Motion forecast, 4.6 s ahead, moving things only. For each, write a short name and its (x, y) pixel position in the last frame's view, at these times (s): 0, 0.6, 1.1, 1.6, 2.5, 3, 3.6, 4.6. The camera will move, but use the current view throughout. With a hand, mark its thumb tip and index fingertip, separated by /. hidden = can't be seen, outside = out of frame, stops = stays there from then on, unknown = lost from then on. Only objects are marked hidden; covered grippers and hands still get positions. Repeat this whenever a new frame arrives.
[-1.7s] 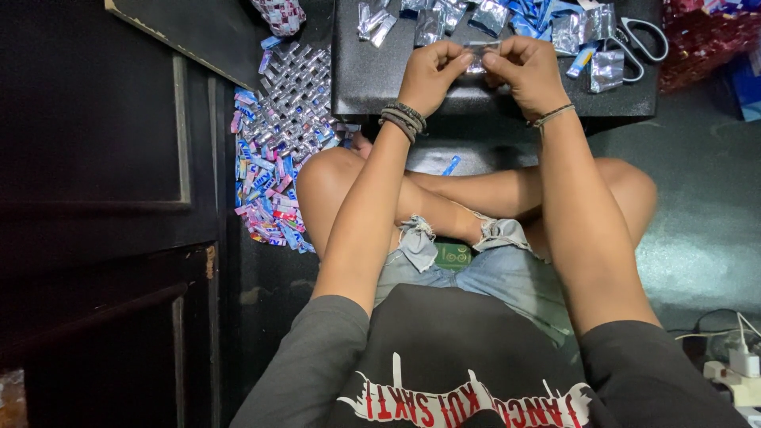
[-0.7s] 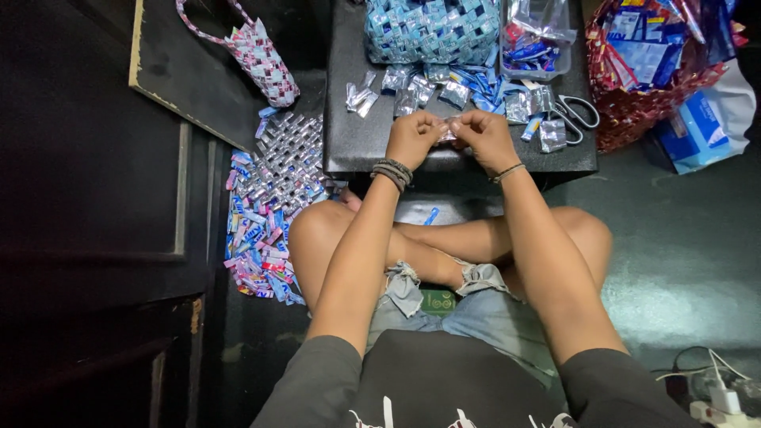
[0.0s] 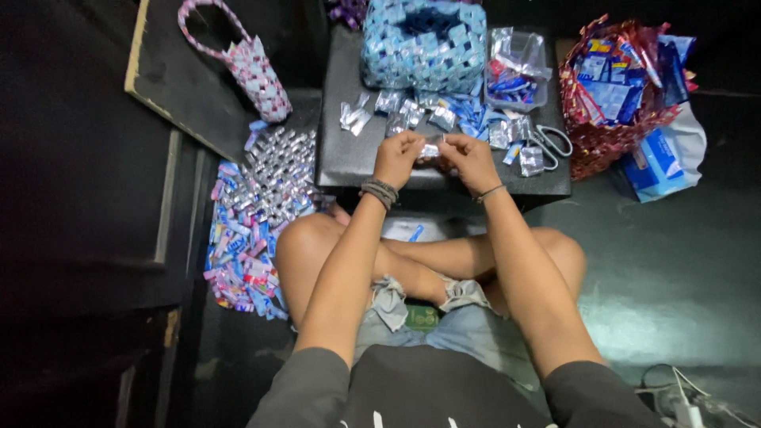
right hand: (439, 145)/(439, 141) (448, 141)/(446, 145) (446, 143)/(446, 151) (447, 146)/(445, 141) (444, 144)/(443, 152) (448, 143)/(455, 135) (454, 144)/(455, 133) (448, 153)/(442, 151)

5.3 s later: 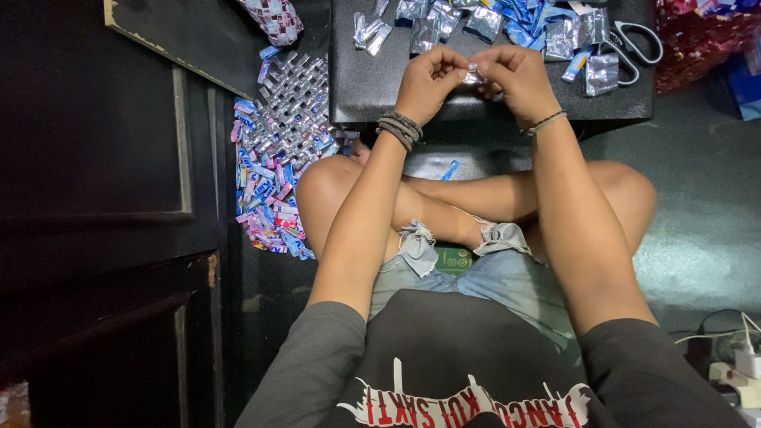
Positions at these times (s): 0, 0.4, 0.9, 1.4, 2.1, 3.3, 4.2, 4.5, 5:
small silver foil wrapper: (472, 74) (473, 70) (470, 76) (470, 68) (470, 73) (471, 68) (469, 62) (466, 66) (479, 60)
left hand: (463, 71)/(465, 69) (474, 62)/(467, 75) (470, 62)/(461, 73) (465, 62)/(466, 61) (466, 63)/(466, 72) (464, 61)/(464, 67) (456, 57)/(457, 60) (457, 60)/(458, 64) (457, 71)/(471, 38)
right hand: (478, 62)/(470, 63) (471, 63)/(473, 58) (474, 61)/(477, 63) (470, 60)/(477, 58) (474, 66)/(478, 68) (477, 55)/(479, 67) (482, 51)/(482, 61) (475, 57)/(477, 63) (492, 53)/(498, 42)

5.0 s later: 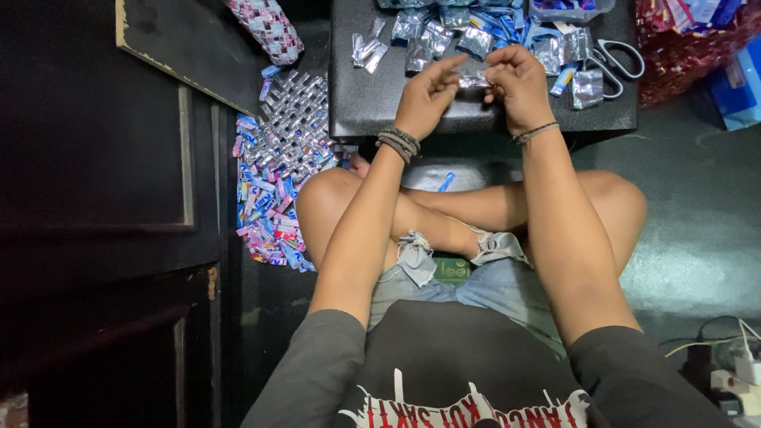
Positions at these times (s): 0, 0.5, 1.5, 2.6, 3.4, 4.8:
small silver foil wrapper: (473, 77) (472, 78) (466, 87) (465, 86) (469, 87) (467, 91)
left hand: (453, 88)/(465, 57) (456, 79)/(460, 80) (450, 83)/(457, 80) (452, 85)/(455, 83) (467, 77)/(468, 82) (455, 79)/(463, 75)
right hand: (486, 70)/(490, 61) (490, 54)/(474, 76) (481, 82)/(476, 78) (492, 78)/(477, 80) (471, 77)/(476, 77) (476, 75)/(466, 79)

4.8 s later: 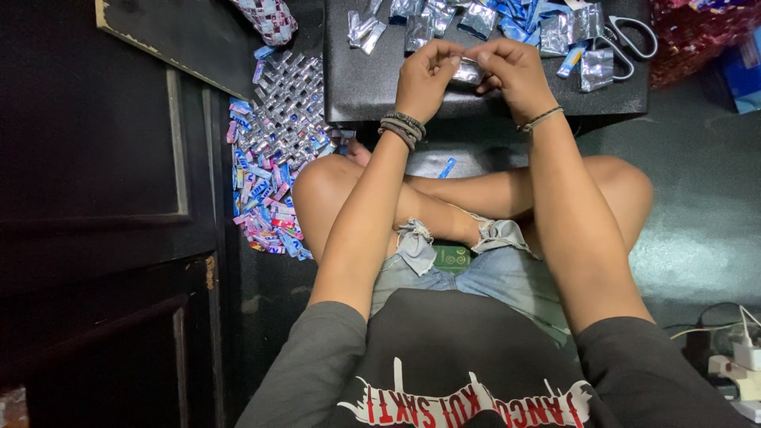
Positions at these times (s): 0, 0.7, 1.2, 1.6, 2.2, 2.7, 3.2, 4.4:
left hand: (456, 58)/(464, 54) (467, 60)/(462, 60) (459, 66)/(458, 69) stops
right hand: (478, 53)/(468, 57) (471, 60)/(473, 49) (466, 58)/(470, 56) (479, 44)/(479, 57) (470, 50)/(475, 68) (478, 43)/(479, 68) (471, 48)/(470, 74) (477, 65)/(472, 57)

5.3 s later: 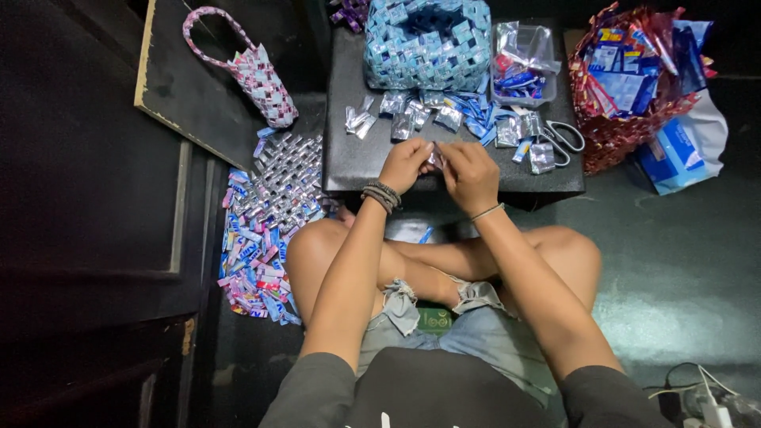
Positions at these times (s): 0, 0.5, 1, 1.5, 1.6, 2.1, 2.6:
left hand: (431, 143)/(434, 158) (439, 151)/(437, 157) (432, 149)/(432, 134) (439, 155)/(444, 145) (438, 155)/(444, 147) (437, 164)/(436, 167) (435, 165)/(440, 167)
right hand: (444, 159)/(440, 149) (445, 154)/(448, 149) (438, 152)/(439, 140) (451, 146)/(452, 156) (451, 147)/(454, 155) (464, 148)/(456, 141) (456, 160)/(454, 153)

